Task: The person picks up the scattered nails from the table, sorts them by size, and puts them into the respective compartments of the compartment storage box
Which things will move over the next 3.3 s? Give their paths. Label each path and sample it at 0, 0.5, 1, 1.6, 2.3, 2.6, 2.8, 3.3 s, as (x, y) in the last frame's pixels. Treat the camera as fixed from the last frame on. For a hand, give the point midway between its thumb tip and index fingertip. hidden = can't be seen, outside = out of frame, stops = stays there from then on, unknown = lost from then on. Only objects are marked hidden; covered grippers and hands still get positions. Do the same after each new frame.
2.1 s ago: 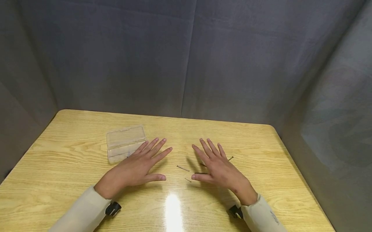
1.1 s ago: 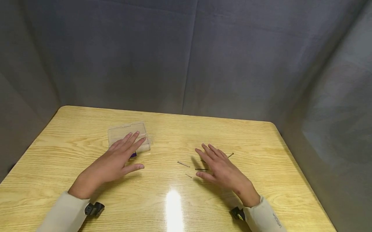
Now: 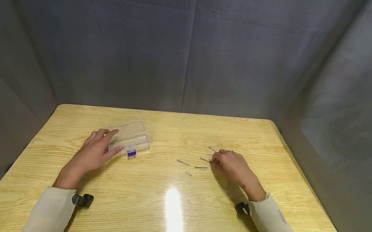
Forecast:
long silver nail: (206, 160) (206, 160) (206, 160) (205, 160) (196, 154) (182, 149) (174, 144) (155, 139)
left hand: (125, 137) (121, 138) (121, 142) stops
right hand: (213, 161) (212, 161) (212, 161) (212, 161) (202, 155) (190, 149) (181, 144) (164, 138)

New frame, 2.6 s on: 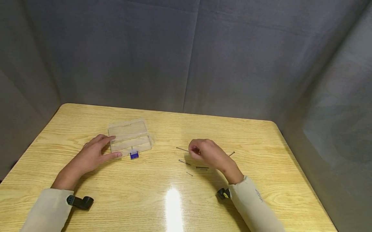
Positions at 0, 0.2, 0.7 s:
long silver nail: (183, 150) (176, 144) (156, 139)
right hand: (191, 149) (182, 144) (166, 138)

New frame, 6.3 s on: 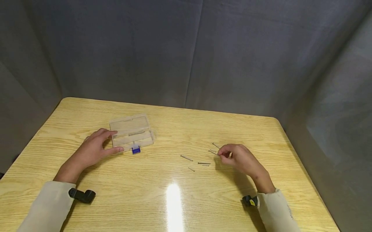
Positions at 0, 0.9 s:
long steel nail: (214, 153) (177, 142)
right hand: (219, 155) (185, 141)

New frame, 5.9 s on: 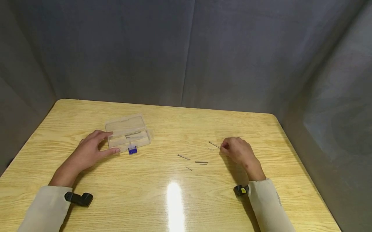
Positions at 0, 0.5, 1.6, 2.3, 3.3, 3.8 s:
long thin dark nail: (215, 145) (216, 144) (215, 144) (212, 140) (198, 144) (179, 138)
right hand: (220, 147) (219, 148) (220, 151) (216, 145) (204, 138) (188, 134)

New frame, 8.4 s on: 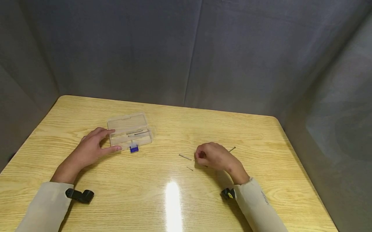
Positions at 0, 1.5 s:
right hand: (198, 157) (165, 141)

